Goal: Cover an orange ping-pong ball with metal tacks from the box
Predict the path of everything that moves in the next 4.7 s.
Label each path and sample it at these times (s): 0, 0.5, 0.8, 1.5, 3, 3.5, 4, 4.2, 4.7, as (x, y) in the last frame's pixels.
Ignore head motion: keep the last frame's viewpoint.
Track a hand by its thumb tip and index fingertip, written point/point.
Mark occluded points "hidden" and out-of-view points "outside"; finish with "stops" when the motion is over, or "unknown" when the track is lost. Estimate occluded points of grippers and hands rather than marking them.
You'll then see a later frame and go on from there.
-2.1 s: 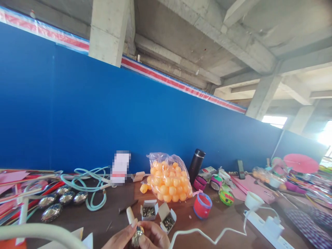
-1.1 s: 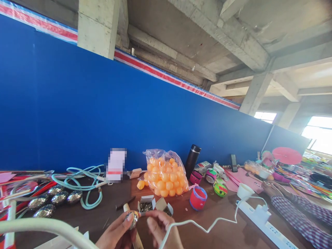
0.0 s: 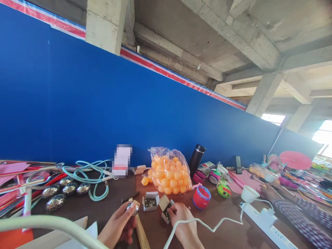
orange ping-pong ball partly covered with tacks: (133, 207) (133, 208) (133, 208) (135, 208) hidden hidden (137, 210) (136, 210) (120, 220)
black thermos bottle: (196, 160) (196, 160) (196, 160) (196, 160) (196, 160) (196, 157) (202, 145) (202, 164) (201, 206)
left hand: (137, 202)/(139, 207) (137, 202)/(139, 206) (137, 202)/(139, 207) (135, 200)/(140, 198) unknown
right hand: (173, 209)/(170, 214) (174, 208)/(171, 213) (173, 207)/(171, 213) (163, 203)/(163, 210) (194, 155)/(207, 158) (192, 151)/(198, 156) (199, 138)/(202, 138) (196, 157)/(196, 150) (187, 189)/(186, 170)

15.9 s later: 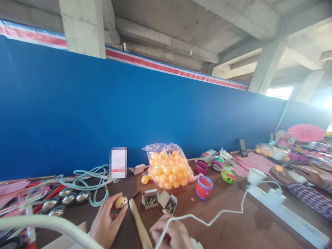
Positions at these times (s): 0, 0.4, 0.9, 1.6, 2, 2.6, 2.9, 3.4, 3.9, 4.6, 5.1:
orange ping-pong ball partly covered with tacks: (121, 203) (121, 202) (121, 202) (124, 203) (127, 203) (126, 205) (127, 205) (129, 206) (133, 209) (136, 211) (136, 212)
small metal tack: hidden hidden hidden hidden hidden (155, 198) (155, 196) (153, 198) (140, 206) (138, 212) (139, 212)
left hand: (125, 205)/(121, 195) (125, 204)/(122, 195) (125, 205)/(123, 195) (126, 205)/(125, 195) (128, 207)/(128, 196) (128, 207)/(128, 196) (128, 208)/(129, 197) (131, 210)/(132, 198) (134, 215)/(136, 200) (137, 218)/(139, 201) (136, 218)/(139, 199)
right hand: (157, 234)/(152, 236) (175, 203)/(172, 208) (174, 204)/(171, 209) (168, 195)/(169, 199) unknown

